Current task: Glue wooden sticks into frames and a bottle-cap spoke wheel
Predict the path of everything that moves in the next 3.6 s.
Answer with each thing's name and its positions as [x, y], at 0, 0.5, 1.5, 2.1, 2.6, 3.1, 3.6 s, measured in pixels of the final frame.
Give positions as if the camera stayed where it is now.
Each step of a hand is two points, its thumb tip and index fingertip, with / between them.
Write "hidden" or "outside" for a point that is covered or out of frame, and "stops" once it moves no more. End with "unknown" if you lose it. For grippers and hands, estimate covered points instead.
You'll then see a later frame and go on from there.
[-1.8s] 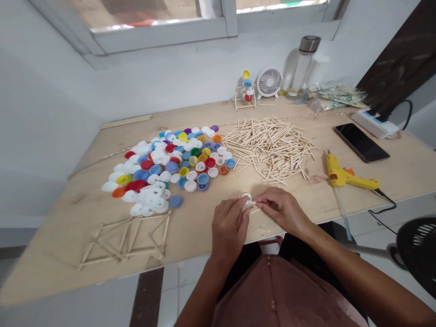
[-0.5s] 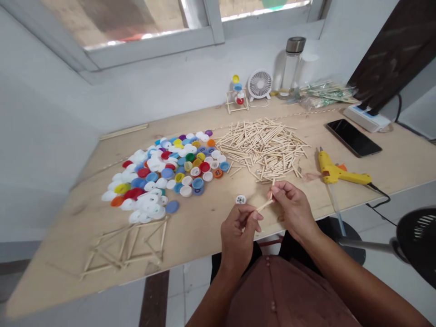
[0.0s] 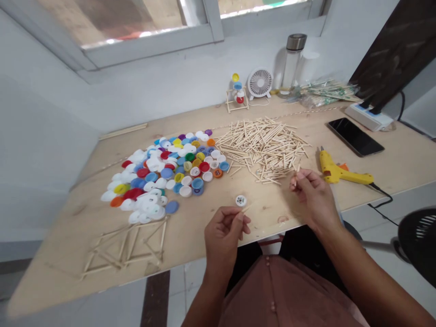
short wooden stick: [243, 212] [262, 205] [262, 208] [261, 214] [254, 225] [256, 223] [255, 221]
short wooden stick: hidden [260, 203] [261, 203] [261, 213] [254, 224] [256, 222] [255, 220]
short wooden stick: [297, 174] [273, 191] [265, 204] hidden hidden hidden hidden
left hand: [245, 213]/[242, 214] [256, 209]/[253, 210] [261, 212]/[259, 212] [255, 219]/[256, 217] [255, 229]/[258, 228] [254, 229]/[259, 229] [255, 226]/[257, 232]
right hand: [291, 174]/[293, 178] [273, 196]/[275, 199] [273, 207]/[266, 207] [266, 216]/[262, 213] [261, 225]/[260, 227] [259, 221]/[262, 224] [262, 220]/[262, 221]

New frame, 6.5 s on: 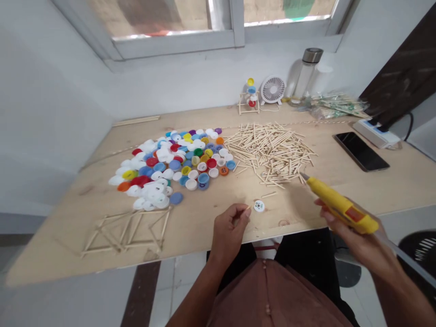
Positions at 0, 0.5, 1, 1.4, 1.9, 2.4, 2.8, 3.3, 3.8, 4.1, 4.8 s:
yellow hot glue gun: [342, 207] [293, 231] [285, 236] [281, 233] [281, 233] [282, 234] [281, 233] [281, 234] [283, 233] [283, 232] [291, 230]
right hand: [324, 213]/[321, 203] [283, 237]/[280, 231] [274, 241]/[278, 243] [271, 239]/[278, 243] [272, 240]/[279, 243] [271, 239]/[279, 243] [271, 239]/[280, 242] [271, 238]/[281, 242] [274, 236]/[283, 242] [274, 235]/[284, 241] [277, 234]/[287, 241]

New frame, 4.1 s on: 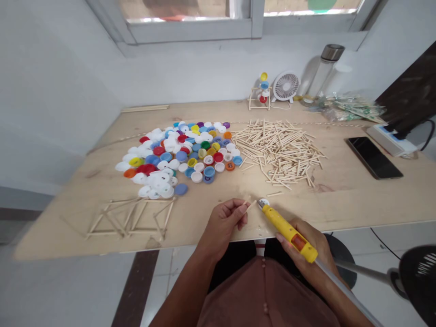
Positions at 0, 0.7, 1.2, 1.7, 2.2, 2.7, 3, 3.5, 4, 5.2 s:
yellow hot glue gun: [290, 233] [299, 232] [347, 222] [316, 216] [314, 217] [313, 217] [313, 218] [311, 219] [310, 234] [308, 247]
short wooden stick: [247, 200] hidden hidden hidden hidden hidden hidden hidden [258, 207] [256, 207]
left hand: [251, 205]/[249, 213] [252, 204]/[250, 212] [251, 207]/[253, 207] [249, 209]/[253, 208] [250, 210]/[254, 209] [250, 210]/[255, 211] [250, 209]/[256, 210] [249, 210]/[255, 208] [260, 213]/[261, 210] [262, 213]/[261, 215]
right hand: [279, 235]/[289, 243] [282, 234]/[291, 243] [314, 223]/[312, 221] [300, 219]/[300, 219] [298, 221]/[298, 218] [297, 222]/[297, 219] [298, 222]/[298, 217] [296, 223]/[297, 221] [294, 234]/[297, 236] [288, 246]/[298, 251]

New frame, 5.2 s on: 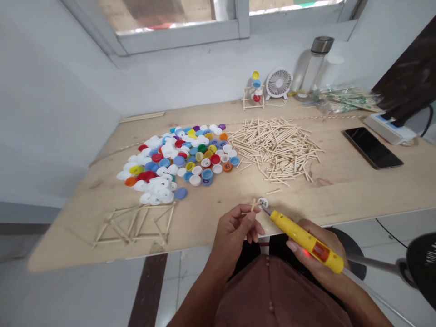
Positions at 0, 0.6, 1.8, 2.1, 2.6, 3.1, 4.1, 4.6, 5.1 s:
yellow hot glue gun: [307, 242] [304, 241] [304, 240] [303, 240] [306, 237] [301, 244] [343, 209] [352, 187] [355, 185]
left hand: [258, 211]/[259, 213] [260, 216]/[260, 217] [263, 215]/[261, 217] [261, 215]/[261, 217] [260, 216]/[260, 218] [259, 218]/[260, 219] [263, 217]/[259, 221] [258, 214]/[259, 215] [181, 186]/[182, 186]
right hand: [287, 242]/[297, 247] [286, 243]/[297, 249] [286, 239]/[298, 248] [287, 238]/[299, 248] [289, 237]/[302, 245] [287, 242]/[297, 250] [326, 211]/[330, 208] [342, 193]/[354, 190] [342, 196]/[354, 185]

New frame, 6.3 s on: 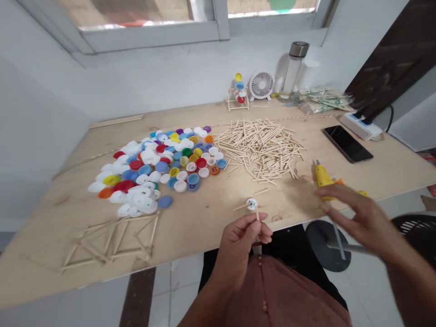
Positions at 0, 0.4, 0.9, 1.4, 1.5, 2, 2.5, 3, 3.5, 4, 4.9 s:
short wooden stick: [258, 214] [262, 219] [269, 208] [259, 202] [259, 201] [257, 200] [256, 201] [257, 201] [263, 201] stops
left hand: [262, 222]/[266, 218] [268, 228]/[266, 214] [257, 225]/[257, 222] [239, 212]/[243, 209] [240, 210]/[244, 207] [242, 209]/[247, 206] [241, 208]/[247, 206] [240, 208]/[247, 206] [247, 216]/[253, 201] [253, 220]/[256, 204] [251, 216]/[256, 207]
right hand: [322, 208]/[314, 195] [267, 228]/[259, 229] [268, 209]/[268, 217] [265, 201]/[261, 204] [264, 200]/[259, 202] [261, 197]/[256, 202] [261, 197]/[257, 204] [262, 198]/[257, 204] [276, 196]/[270, 197] [281, 209]/[274, 206] [271, 206]/[267, 205]

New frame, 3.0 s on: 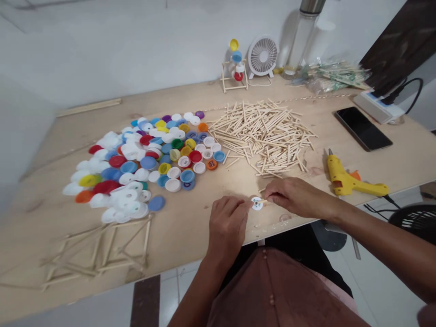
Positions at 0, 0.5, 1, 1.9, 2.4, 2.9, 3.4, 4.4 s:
left hand: [245, 210]/[253, 206] [254, 218]/[260, 201] [261, 221]/[264, 203] [258, 217]/[263, 207] [254, 216]/[262, 203] [256, 221]/[265, 207] [254, 215]/[262, 202] [260, 214]/[256, 190]
right hand: [270, 196]/[263, 203] [288, 196]/[280, 195] [295, 212]/[285, 206] [281, 205]/[275, 204] [283, 206]/[277, 199] [271, 221]/[263, 217] [268, 225]/[258, 217] [275, 214]/[266, 203]

